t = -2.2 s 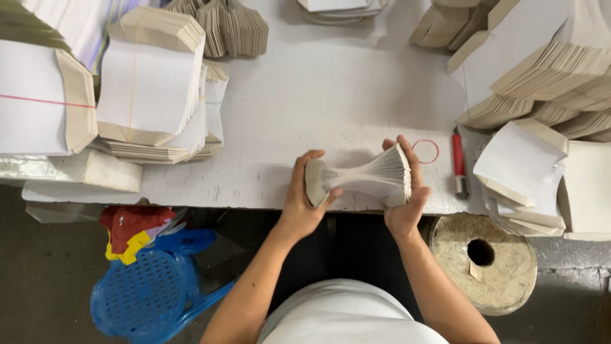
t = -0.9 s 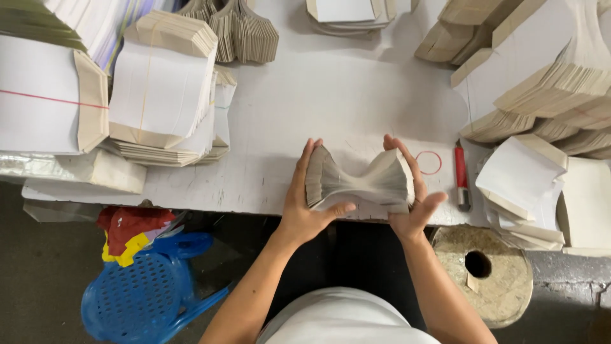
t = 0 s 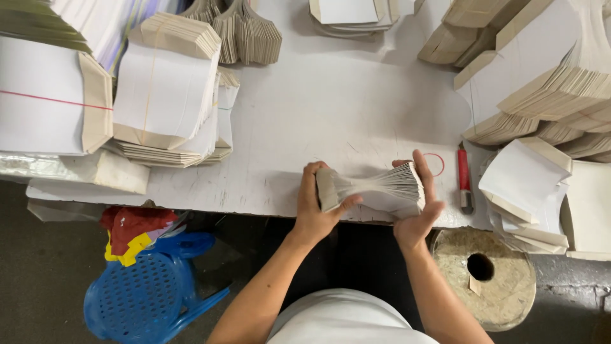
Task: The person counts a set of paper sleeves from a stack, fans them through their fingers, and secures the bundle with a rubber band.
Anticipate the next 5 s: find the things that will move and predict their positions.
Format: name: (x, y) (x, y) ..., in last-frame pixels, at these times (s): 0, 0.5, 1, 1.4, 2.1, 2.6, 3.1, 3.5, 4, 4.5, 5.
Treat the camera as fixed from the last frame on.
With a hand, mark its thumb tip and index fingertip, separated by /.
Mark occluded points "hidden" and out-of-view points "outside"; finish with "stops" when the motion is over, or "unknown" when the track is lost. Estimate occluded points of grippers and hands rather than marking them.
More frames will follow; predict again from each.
stack of paper sleeves: (370, 188) (375, 184) (366, 181) (353, 168) (424, 109) (441, 109) (448, 117) (448, 116) (448, 114) (444, 121) (446, 113)
left hand: (362, 200)/(329, 167) (366, 204)/(336, 167) (361, 209)/(327, 142) (351, 191)/(316, 158) (391, 110)/(390, 78) (427, 115)/(434, 70) (427, 126)/(440, 73) (424, 131)/(439, 75) (426, 127)/(437, 72) (421, 113)/(410, 104) (428, 122)/(409, 104)
right hand: (448, 206)/(414, 156) (452, 172)/(411, 163) (450, 190)/(396, 150) (429, 129)/(377, 135) (427, 55)/(393, 74) (443, 76)/(423, 63) (434, 76)/(416, 68) (436, 77)/(417, 70) (438, 75)/(419, 66) (428, 87)/(410, 83) (428, 75)/(407, 78)

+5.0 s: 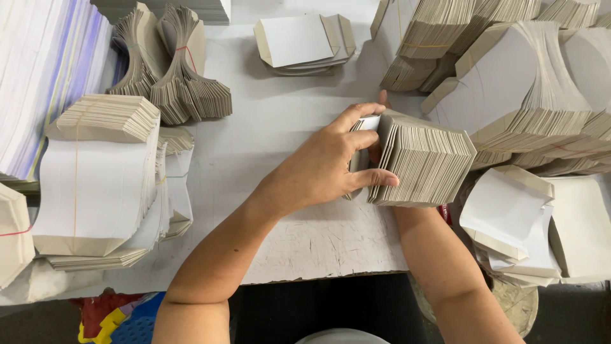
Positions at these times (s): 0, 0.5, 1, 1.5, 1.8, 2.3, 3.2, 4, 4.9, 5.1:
left hand: (394, 190)/(374, 157) (394, 183)/(379, 153) (373, 162)/(377, 151) (397, 193)/(369, 161) (395, 191)/(369, 160) (394, 189)/(372, 160) (393, 184)/(372, 155) (391, 193)/(373, 159) (380, 182)/(368, 158) (381, 180)/(366, 160)
right hand: (394, 108)/(373, 110) (393, 143)/(378, 140) (397, 167)/(383, 161) (397, 142)/(382, 135) (391, 107)/(376, 100) (396, 113)/(381, 103) (394, 119)/(378, 119) (399, 111)/(380, 110) (401, 124)/(388, 107) (408, 126)/(393, 101)

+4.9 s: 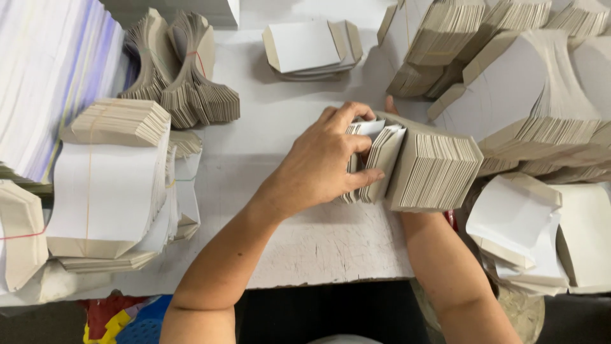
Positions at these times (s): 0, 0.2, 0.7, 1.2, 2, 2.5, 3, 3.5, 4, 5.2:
left hand: (382, 182)/(369, 158) (382, 181)/(368, 160) (390, 187)/(363, 156) (390, 186)/(364, 157) (389, 187)/(359, 159) (393, 191)/(361, 161) (395, 192)/(369, 155) (390, 186)/(377, 149) (398, 198)/(378, 158) unknown
right hand: (402, 125)/(390, 108) (409, 127)/(394, 102) (399, 111)/(381, 108) (400, 117)/(387, 102) (395, 113)/(380, 104) (398, 104)/(379, 117) (397, 107)/(379, 109) (396, 103)/(377, 115) (389, 102)/(367, 118) (384, 96)/(357, 137)

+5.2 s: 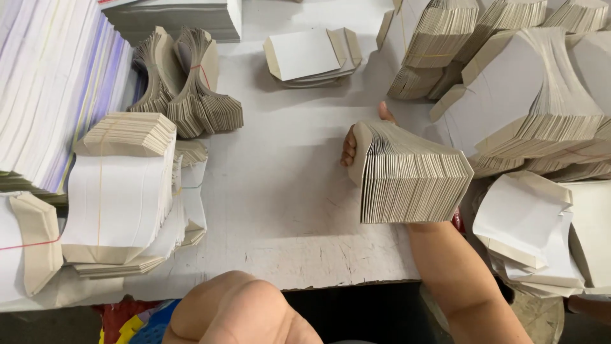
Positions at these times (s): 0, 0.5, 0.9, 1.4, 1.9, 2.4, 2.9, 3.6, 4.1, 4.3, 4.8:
right hand: (384, 105)/(359, 145) (389, 117)/(360, 150) (397, 119)/(362, 136) (394, 116)/(363, 121) (394, 120)/(371, 120) (393, 116)/(365, 121) (392, 109)/(365, 125) (392, 116)/(371, 122) (391, 136)/(383, 118) stops

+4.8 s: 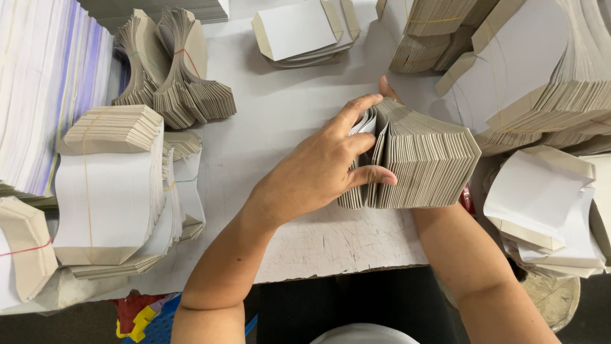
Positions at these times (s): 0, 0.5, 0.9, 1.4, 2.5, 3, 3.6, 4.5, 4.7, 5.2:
left hand: (393, 187)/(351, 167) (379, 151)/(382, 114) (398, 182)/(370, 152) (396, 183)/(370, 155) (397, 184)/(367, 158) (399, 184)/(367, 161) (376, 164)/(381, 141) (399, 176)/(380, 145) (398, 177)/(379, 146) (380, 160)/(391, 117)
right hand: (392, 104)/(385, 89) (399, 86)/(377, 92) (390, 77)/(369, 102) (390, 80)/(371, 105) (386, 107)/(370, 106) (398, 81)/(375, 105) (396, 79)/(374, 109) (394, 81)/(372, 104) (395, 82)/(375, 106) (395, 77)/(376, 111)

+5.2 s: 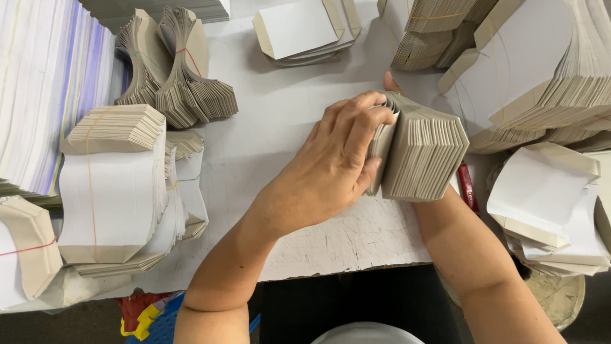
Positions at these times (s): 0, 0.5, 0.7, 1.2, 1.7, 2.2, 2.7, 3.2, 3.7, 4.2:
stack of paper sleeves: (414, 146) (405, 148) (404, 148) (404, 148) (405, 147) (401, 147) stops
left hand: (378, 158)/(388, 115) (400, 176)/(373, 147) (397, 176)/(376, 148) (399, 177)/(376, 147) (374, 165)/(384, 119) (403, 175)/(382, 139) (402, 174)/(384, 143) (392, 169)/(385, 132) (376, 167)/(385, 142) (405, 179)/(384, 139)

